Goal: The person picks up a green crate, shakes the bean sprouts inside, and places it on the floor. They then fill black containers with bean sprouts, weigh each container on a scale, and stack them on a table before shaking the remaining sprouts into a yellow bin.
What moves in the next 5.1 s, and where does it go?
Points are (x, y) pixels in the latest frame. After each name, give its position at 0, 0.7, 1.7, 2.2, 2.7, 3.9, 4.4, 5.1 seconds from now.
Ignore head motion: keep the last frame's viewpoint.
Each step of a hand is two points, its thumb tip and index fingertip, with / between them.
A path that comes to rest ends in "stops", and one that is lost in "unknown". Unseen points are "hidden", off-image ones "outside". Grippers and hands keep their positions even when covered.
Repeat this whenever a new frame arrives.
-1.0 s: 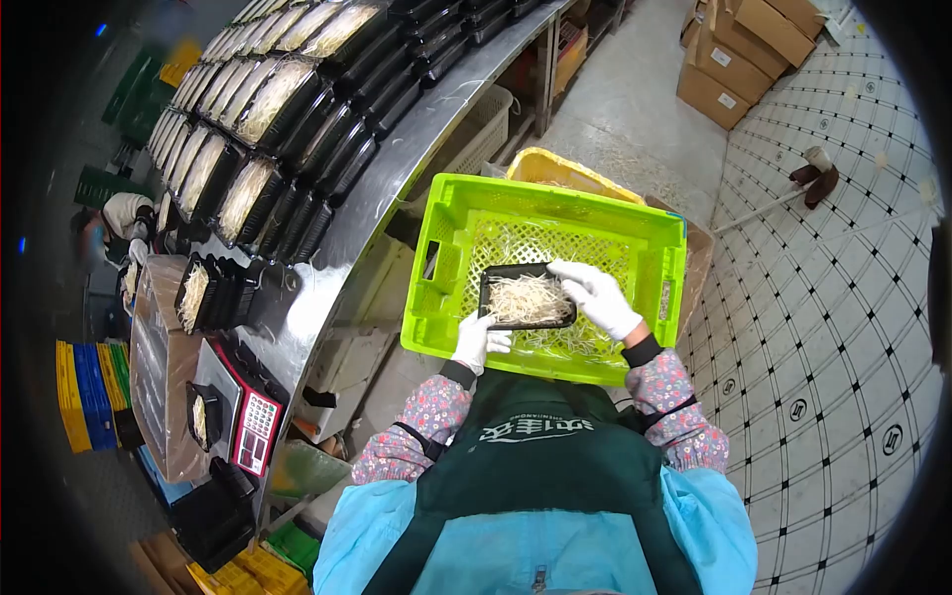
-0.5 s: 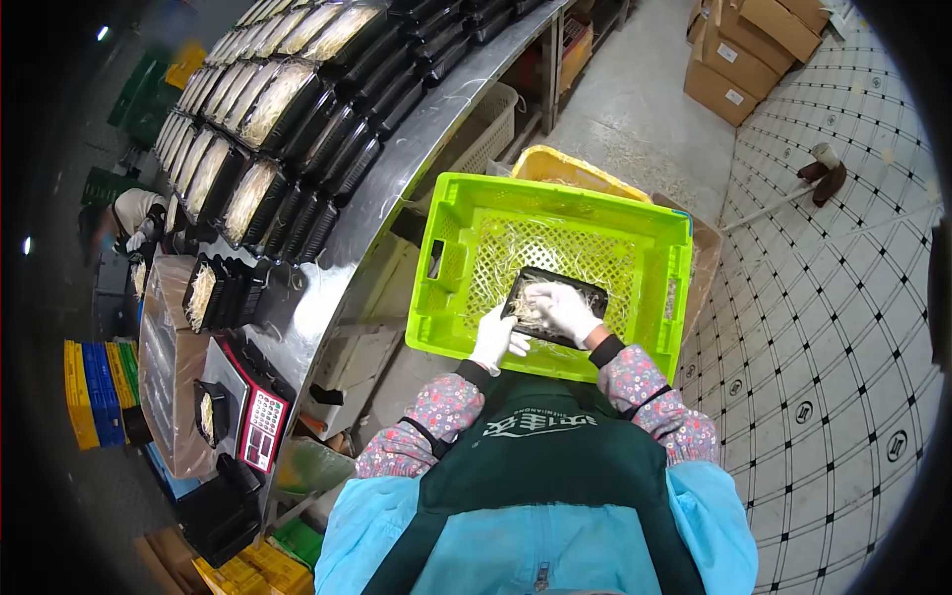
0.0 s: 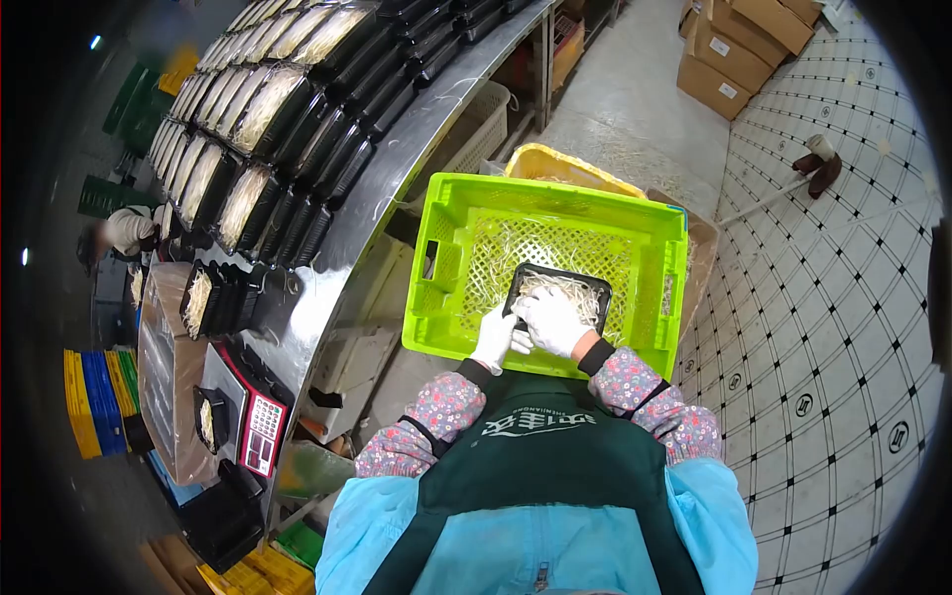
black tray of bean sprouts: (559, 305) (524, 303) (385, 351) (361, 371) (183, 332) (183, 291) stops
lime green plastic crate: (547, 272) (547, 272) (543, 273) (530, 276) (528, 270) (529, 277) (523, 276) (538, 272)
left hand: (516, 313)/(521, 305) (486, 319)/(490, 308) (377, 391)/(379, 387) (359, 411)/(359, 404) (196, 371)/(199, 364) (149, 352)/(151, 345) (278, 275)/(264, 269) (357, 280)/(344, 259)
right hand: (528, 324)/(519, 312) (539, 306)/(526, 283) (542, 252)/(565, 233) (549, 313)/(539, 305) (589, 287)/(588, 272) (538, 311)/(537, 294) (553, 342)/(555, 325) (594, 360)/(598, 345)

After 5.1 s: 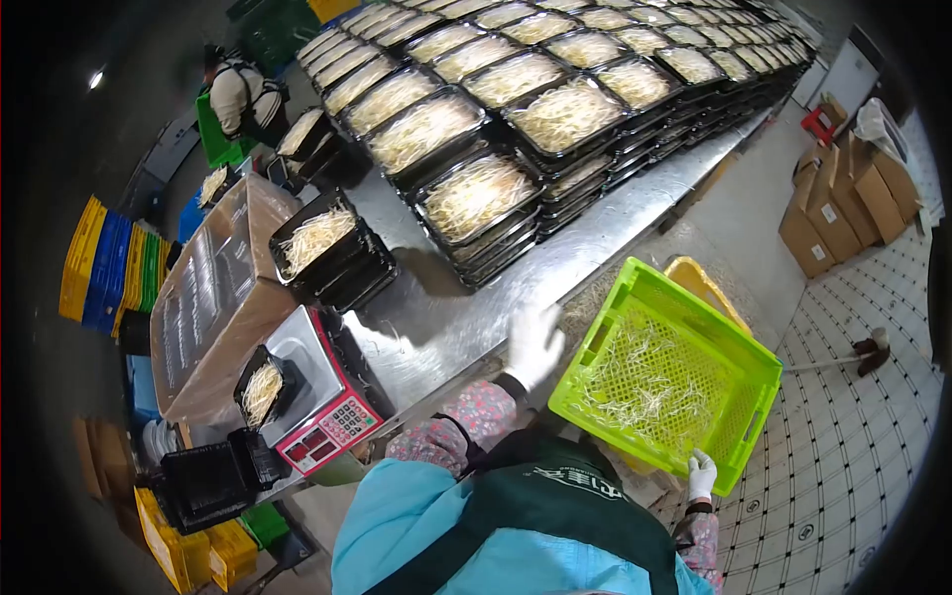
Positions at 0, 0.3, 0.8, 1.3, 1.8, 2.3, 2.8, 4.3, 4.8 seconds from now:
lime green plastic crate: (665, 375) (673, 374) (687, 386) (779, 364) (789, 405) (786, 414) (841, 379) (782, 443) (728, 447)
left hand: (560, 335)/(555, 309) (608, 339)/(609, 305) (615, 347)/(601, 318) (670, 318)/(678, 322) (720, 371)/(730, 397) (721, 386)/(731, 397) (748, 370)/(752, 381) (624, 399)/(618, 399) (614, 411)/(609, 410)
right hand: (691, 462)/(697, 451) (698, 471)/(705, 459) (734, 465)/(753, 467) (834, 438)/(831, 440) (764, 481)/(782, 476) (760, 482)/(767, 490) (791, 485)/(797, 490) (770, 472)/(764, 476) (718, 468)/(710, 471)

